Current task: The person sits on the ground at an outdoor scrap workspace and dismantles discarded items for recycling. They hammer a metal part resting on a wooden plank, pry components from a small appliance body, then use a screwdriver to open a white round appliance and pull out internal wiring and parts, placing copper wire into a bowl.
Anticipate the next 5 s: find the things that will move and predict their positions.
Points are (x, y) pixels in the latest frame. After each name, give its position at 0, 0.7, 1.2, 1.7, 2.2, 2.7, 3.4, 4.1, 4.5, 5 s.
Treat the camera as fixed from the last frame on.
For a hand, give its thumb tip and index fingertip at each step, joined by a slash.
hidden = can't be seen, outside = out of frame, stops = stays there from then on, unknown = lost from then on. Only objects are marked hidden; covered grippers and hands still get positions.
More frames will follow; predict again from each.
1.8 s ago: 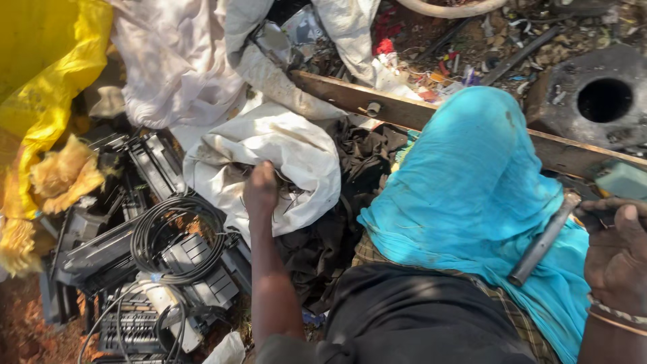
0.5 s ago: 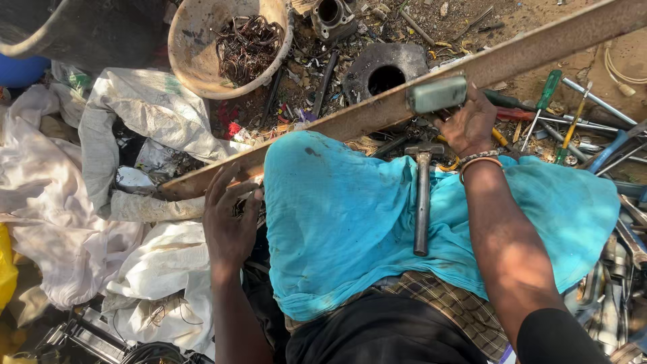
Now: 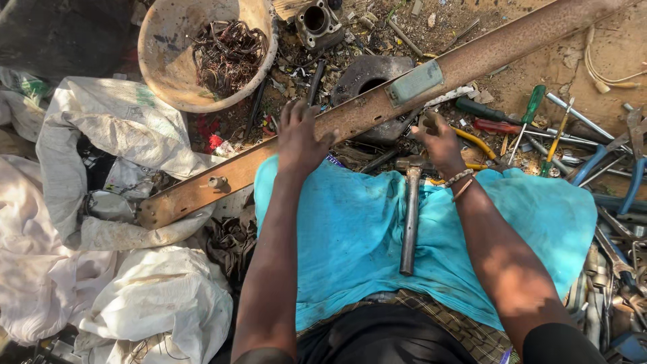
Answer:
long rusty metal rail: (394, 99) (397, 105) (384, 110) (381, 107) (380, 109) (377, 109) (382, 109) stops
grey-green ballast box: (414, 83) (411, 92) (397, 98) (396, 97) stops
green-handled screwdriver: (528, 116) (528, 116) (520, 126) (540, 92) (538, 113) (477, 112) stops
yellow-shafted screwdriver with green handle: (555, 144) (555, 144) (555, 144) (555, 144) (555, 144) (533, 158) (474, 105) (471, 102) (465, 105) (449, 118)
left hand: (334, 133)/(316, 108) (415, 106)/(395, 79) (395, 118)/(381, 88) (401, 113)/(379, 86) (397, 113)/(375, 91) (397, 113)/(374, 91) (395, 115)/(378, 87) (393, 114)/(377, 86) (393, 114)/(376, 89) (393, 112)/(372, 88)
right hand: (408, 125)/(422, 104) (430, 109)/(434, 104) (515, 108)/(529, 111) (543, 81)/(585, 65) (536, 108)/(566, 89) (518, 154)/(534, 151) (447, 126)/(450, 126) (471, 139)/(465, 124) (470, 134)/(463, 131) (446, 141)/(448, 138)

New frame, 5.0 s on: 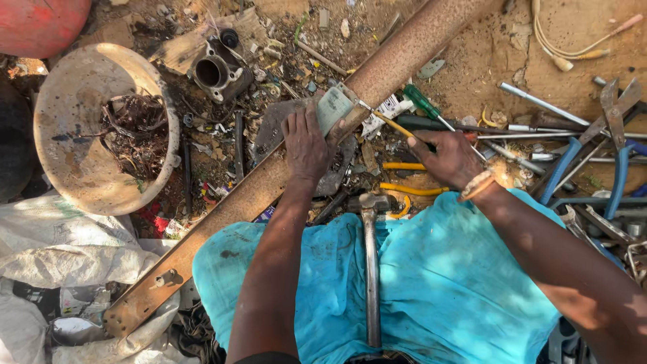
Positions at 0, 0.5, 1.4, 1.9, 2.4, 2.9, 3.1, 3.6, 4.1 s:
long rusty metal rail: (326, 126) (326, 123) (320, 126) (320, 126) (320, 126) (315, 126) (318, 126) (317, 126) (314, 135)
grey-green ballast box: (333, 108) (332, 106) (320, 141) (329, 163) (316, 139) stops
steel hammer: (371, 268) (371, 268) (371, 268) (371, 268) (371, 268) (371, 268) (370, 256) (413, 240) (362, 178)
yellow-shafted screwdriver with green handle: (399, 128) (392, 122) (394, 122) (392, 120) (469, 77) (495, 115) stops
left hand: (343, 123)/(312, 101) (352, 119)/(317, 89) (334, 145)/(319, 121) (339, 168)/(333, 148) (285, 127)/(246, 98) (287, 139)/(266, 131) (288, 134)/(269, 131) (282, 131)/(274, 134) (274, 134)/(275, 140)
right hand: (410, 144)/(413, 136) (402, 131)/(407, 126) (408, 139)/(415, 131) (408, 135)/(410, 121) (468, 94)/(483, 91) (355, 291)/(372, 250) (370, 300)/(377, 256) (414, 213)/(406, 209) (368, 183)/(370, 163)

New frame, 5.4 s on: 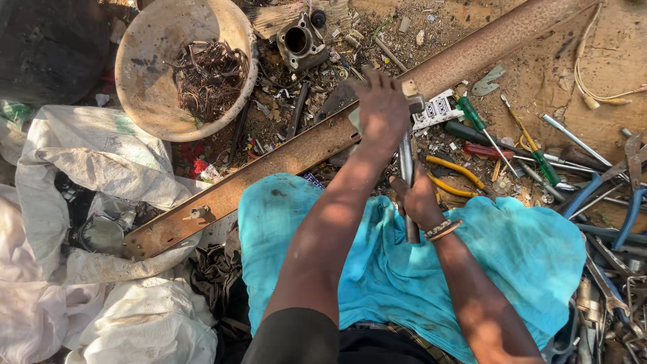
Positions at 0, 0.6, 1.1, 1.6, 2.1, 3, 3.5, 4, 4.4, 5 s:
long rusty metal rail: (379, 109) (379, 109) (379, 109) (379, 109) (377, 107) (364, 106) (355, 105) (348, 104) stops
grey-green ballast box: (364, 118) (369, 112) (365, 114) (360, 117) (356, 120) (352, 118) (352, 118) (383, 120) (387, 117) (392, 113)
steel hammer: (406, 167) (408, 164) (407, 164) (405, 161) (427, 163) (475, 139) (403, 201) (412, 230) (536, 197) (453, 111)
left hand: (406, 99)/(392, 76) (375, 121)/(368, 96) (363, 117)/(358, 112) (355, 118)/(345, 128) (347, 91)/(341, 90) (310, 127)/(301, 121) (305, 127)/(294, 116) (323, 127)/(308, 122) (313, 123)/(312, 120) (325, 114)/(313, 123)
right hand: (391, 179)/(399, 168) (392, 185)/(401, 178) (393, 181)/(399, 168) (392, 185)/(401, 176) (402, 179)/(413, 181) (426, 175)/(454, 162) (391, 214)/(405, 207) (405, 237)/(412, 227) (517, 171)/(533, 168) (437, 163)/(456, 158)

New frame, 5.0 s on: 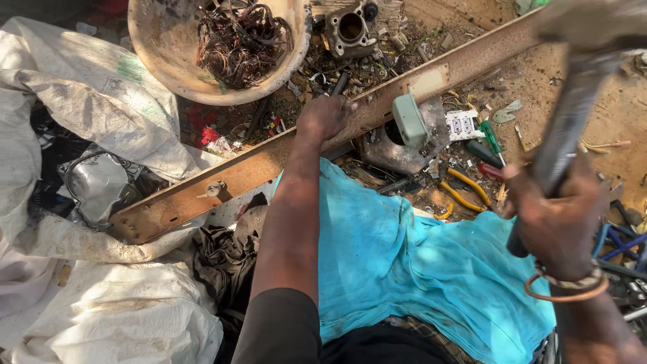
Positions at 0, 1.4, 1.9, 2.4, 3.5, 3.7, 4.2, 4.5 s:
long rusty metal rail: (389, 99) (422, 103) (437, 111) (433, 111) (432, 108) (428, 110) stops
grey-green ballast box: (409, 119) (449, 127) (454, 135) (454, 136) (460, 137) (460, 138) (454, 217) (454, 217)
steel hammer: (566, 126) (564, 204) (555, 204) outside outside outside (527, 185) (435, 237)
left hand: (355, 107)/(336, 113) (399, 97)/(395, 95) (390, 110)/(388, 106) (386, 108)/(382, 110) (380, 109)/(374, 109) (379, 110)/(373, 113) (375, 115)/(374, 107) (387, 114)/(377, 104)
right hand: (510, 173)/(528, 171) (508, 233)/(518, 225) (500, 234)/(504, 225) (577, 169)/(592, 171) (589, 196)/(603, 202) (643, 161)/outside (472, 215)/(480, 219) (400, 238)/(403, 236)

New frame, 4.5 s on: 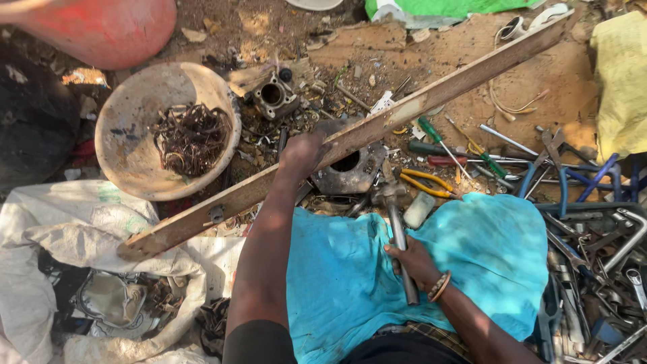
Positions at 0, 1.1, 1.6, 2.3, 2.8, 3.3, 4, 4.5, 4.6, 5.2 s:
long rusty metal rail: (364, 131) (390, 264) hidden hidden hidden hidden hidden hidden hidden hidden
grey-green ballast box: (419, 209) (419, 209) (419, 209) (419, 209) (419, 209) (419, 209) (422, 201) (368, 190) (349, 182) (333, 168)
steel hammer: (399, 238) (386, 245) stops
left hand: (329, 146)/(319, 140) (319, 248)/(307, 238) unknown
right hand: (386, 247)/(390, 244) outside outside (449, 186)/(445, 167) (387, 294)/(385, 278) (383, 287)/(382, 259) (413, 194)/(436, 176) (377, 184)/(379, 158) (366, 188)/(373, 162) (383, 303)/(392, 260)

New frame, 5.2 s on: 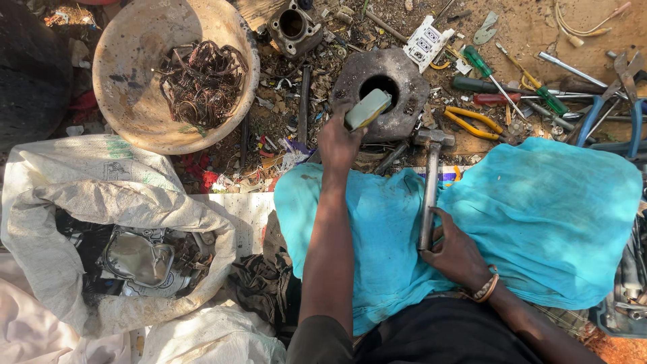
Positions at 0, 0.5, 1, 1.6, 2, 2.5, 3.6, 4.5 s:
grey-green ballast box: (368, 109) (356, 96) (356, 79) (358, 77) (361, 75) (360, 75) (368, 78) (355, 80)
steel hammer: (431, 190) (428, 178) (472, 159) (432, 108) (559, 35) (535, 101) (467, 75) (513, 88)
left hand: (365, 125)/(350, 103) (356, 112)/(336, 93) (358, 102)/(337, 81) (362, 100)/(341, 79) (365, 101)/(343, 79) (364, 104)/(339, 84) (370, 102)/(348, 82) (363, 107)/(337, 89)
right hand: (423, 254)/(432, 209) (427, 184)/(411, 189) (464, 189)/(467, 179) (435, 144)/(443, 131) (483, 47)/(506, 37) (549, 42)/(557, 49) (461, 132)/(478, 129) (534, 17)/(528, 46)

